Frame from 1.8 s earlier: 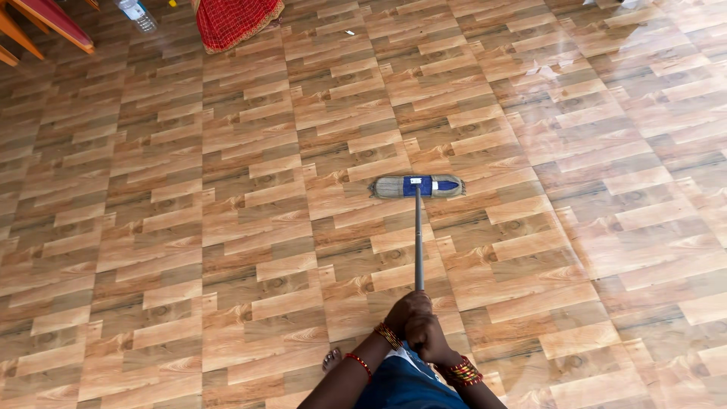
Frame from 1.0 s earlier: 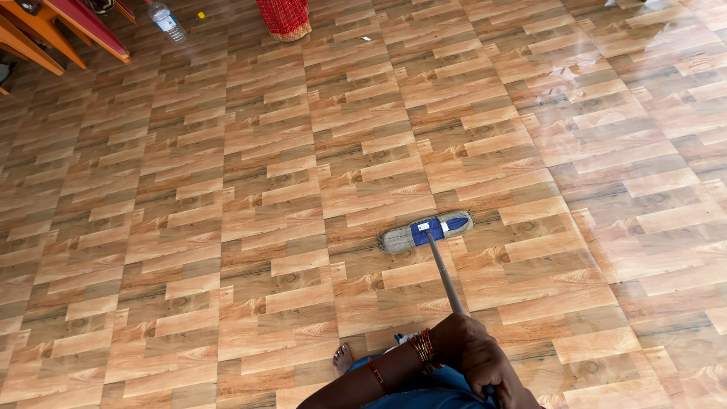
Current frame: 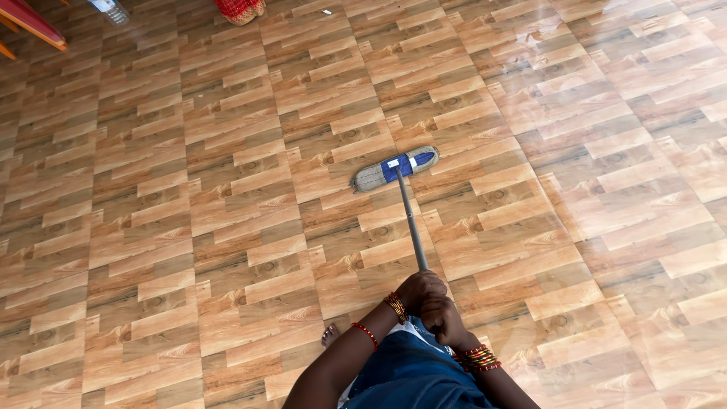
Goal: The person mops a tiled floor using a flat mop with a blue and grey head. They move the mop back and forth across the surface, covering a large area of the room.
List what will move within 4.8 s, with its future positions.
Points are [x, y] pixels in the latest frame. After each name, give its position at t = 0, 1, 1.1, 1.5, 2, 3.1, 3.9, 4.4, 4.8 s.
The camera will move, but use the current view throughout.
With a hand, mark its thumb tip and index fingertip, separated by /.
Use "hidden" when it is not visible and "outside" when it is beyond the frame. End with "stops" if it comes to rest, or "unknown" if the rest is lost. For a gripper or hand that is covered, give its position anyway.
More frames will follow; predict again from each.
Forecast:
flat mop with blue and grey head: [399, 173] [433, 220] [433, 221] [422, 197] [417, 152] [417, 166] [397, 165] [387, 157] [369, 174]
left hand: [442, 301]/[437, 298] [499, 364]/[488, 357] [506, 366]/[494, 359] [489, 341]/[481, 336] [475, 274]/[468, 274] [496, 274]/[486, 271] [478, 292]/[472, 290] [465, 279]/[456, 277] [456, 280]/[448, 277]
right hand: [430, 335]/[439, 326] [493, 406]/[503, 400] outside/[509, 405] [484, 385]/[493, 378] [470, 312]/[473, 306] [497, 298]/[507, 295] [479, 333]/[483, 324] [472, 303]/[454, 289] [458, 305]/[439, 288]

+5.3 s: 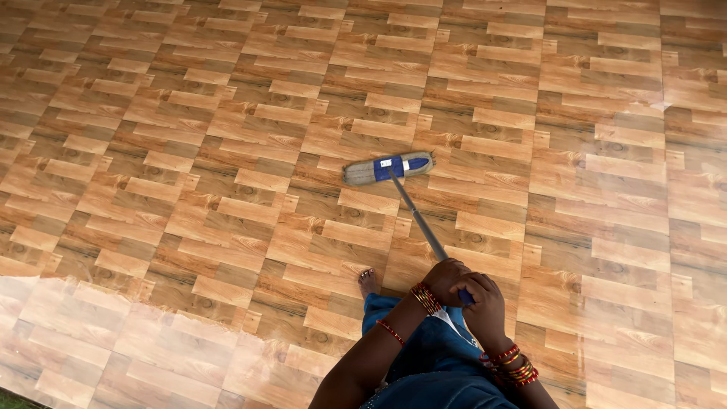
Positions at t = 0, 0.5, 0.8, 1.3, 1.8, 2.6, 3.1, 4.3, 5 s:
flat mop with blue and grey head: [392, 174] [386, 187] [389, 159] [391, 137] [366, 172] [375, 197] [384, 173] [379, 253] [392, 273]
left hand: [470, 297]/[468, 287] [485, 297]/[478, 290] [477, 268]/[475, 259] [468, 267]/[463, 258] [454, 283]/[449, 275] [478, 303]/[471, 296] [471, 268]/[467, 266] [502, 306]/[492, 299] [501, 351]/[495, 354]
right hand: [465, 295]/[457, 288] [481, 298]/[466, 280] [470, 277]/[462, 268] [465, 276]/[458, 269] [450, 282]/[443, 272] [498, 322]/[483, 304] [504, 295]/[496, 289] [525, 312]/[513, 305] [523, 388]/[517, 391]

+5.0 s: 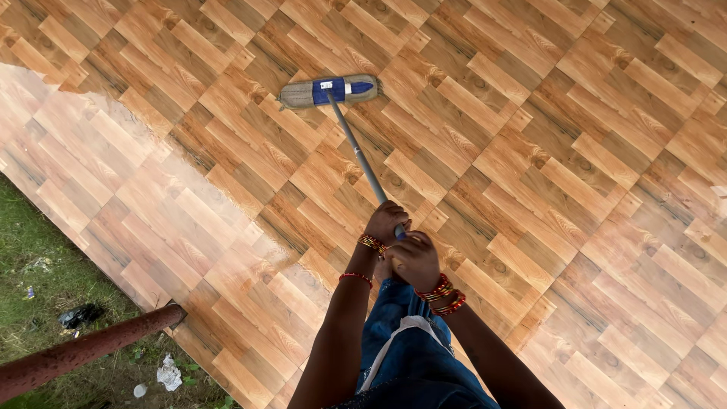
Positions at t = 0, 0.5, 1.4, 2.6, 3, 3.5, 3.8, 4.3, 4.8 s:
flat mop with blue and grey head: [331, 97] [304, 122] [276, 250] [257, 167] [264, 246] [260, 292] [258, 265] [226, 188] [241, 180]
left hand: [407, 229]/[400, 228] [391, 243]/[386, 239] [415, 306]/[405, 313] [368, 278]/[366, 272] [385, 300]/[378, 296] [386, 359]/[374, 356] [384, 351]/[371, 361] [354, 293]/[346, 296] [370, 278]/[364, 275]
right hand: [398, 254]/[390, 253] [384, 263]/[377, 264] [416, 353]/[405, 357] [383, 308]/[376, 316] [393, 342]/[398, 345] outside outside [365, 349]/[361, 344] [389, 302]/[369, 296]

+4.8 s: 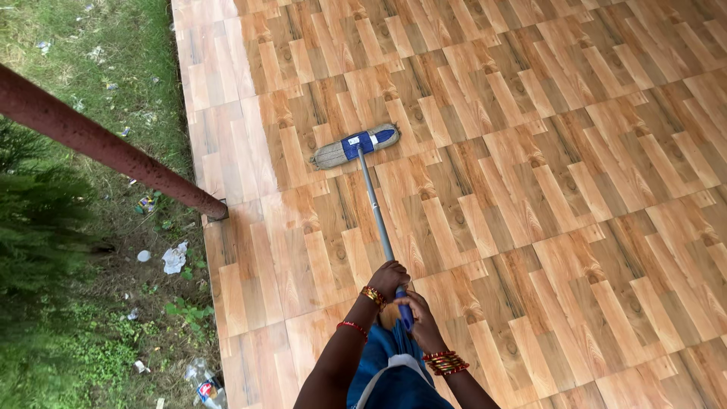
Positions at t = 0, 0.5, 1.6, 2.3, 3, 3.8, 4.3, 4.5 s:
flat mop with blue and grey head: [359, 150] [334, 235] [305, 213] [304, 176] [264, 285] [255, 214] [261, 212] [252, 256]
left hand: [404, 294]/[401, 287] [426, 345]/[421, 336] [374, 327]/[362, 333] [376, 298]/[374, 293] [350, 378]/[354, 363] [336, 330]/[333, 324] [339, 312]/[330, 314] [346, 349]/[337, 346]
right hand: [410, 322]/[396, 305] [430, 375]/[419, 359] [360, 375]/[349, 358] [378, 318]/[368, 314] [342, 402]/[323, 394] [300, 366]/[285, 364] [318, 355]/[306, 352] [320, 382]/[311, 385]

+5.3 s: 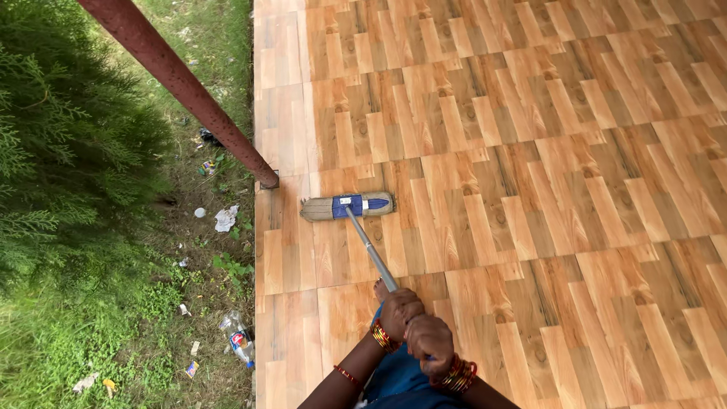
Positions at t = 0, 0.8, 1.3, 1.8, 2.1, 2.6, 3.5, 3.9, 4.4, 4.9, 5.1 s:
flat mop with blue and grey head: [349, 210] [333, 121] [343, 173] [350, 220] [347, 205] [357, 146] [381, 81] [406, 83] [479, 95] [523, 103] [539, 96]
left hand: [426, 322]/[415, 316] [390, 242]/[386, 240] [407, 283]/[400, 281] [411, 321]/[401, 319] [405, 316]/[400, 316] [404, 261]/[394, 266] [420, 176]/[403, 176] [421, 173]/[405, 172] [468, 185]/[453, 177] [480, 203]/[466, 196] [486, 201]/[475, 195]
right hand: [414, 341]/[426, 353] [380, 264]/[388, 264] [395, 306]/[409, 307] [391, 367]/[399, 357] [389, 358]/[394, 352] [395, 303]/[398, 290] [401, 212]/[409, 200] [388, 202]/[398, 194] [422, 194]/[436, 191] [429, 216]/[438, 225] [436, 222]/[448, 221]

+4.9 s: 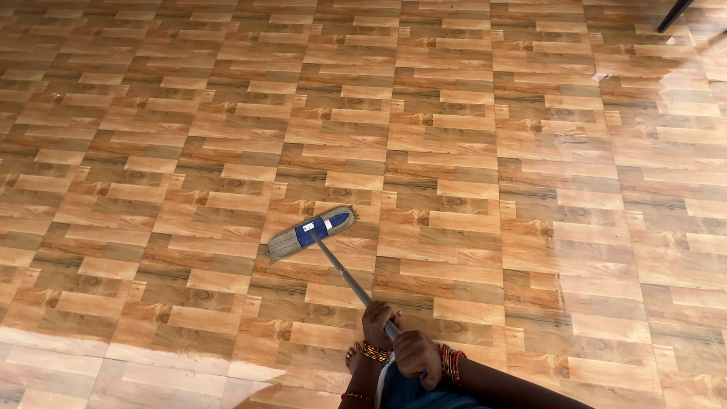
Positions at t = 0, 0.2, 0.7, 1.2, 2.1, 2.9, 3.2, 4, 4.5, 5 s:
flat mop with blue and grey head: [315, 236] [310, 217] [304, 204] [306, 237] [297, 228] [296, 219] [290, 257] [290, 282] [284, 212] [285, 213]
left hand: [398, 309]/[388, 321] [393, 298]/[385, 308] [377, 297]/[366, 303] [391, 337]/[385, 323] [366, 329]/[359, 334] [357, 339]/[349, 337] [356, 374]/[351, 367] outside [342, 346]/[332, 350] [342, 337]/[339, 333]
right hand: [414, 379]/[421, 368] [412, 365]/[414, 351] [387, 355]/[387, 345] [380, 368]/[389, 358] [357, 380]/[360, 370] [347, 382]/[348, 372] outside outside [331, 396]/[332, 383] [334, 372]/[335, 365]

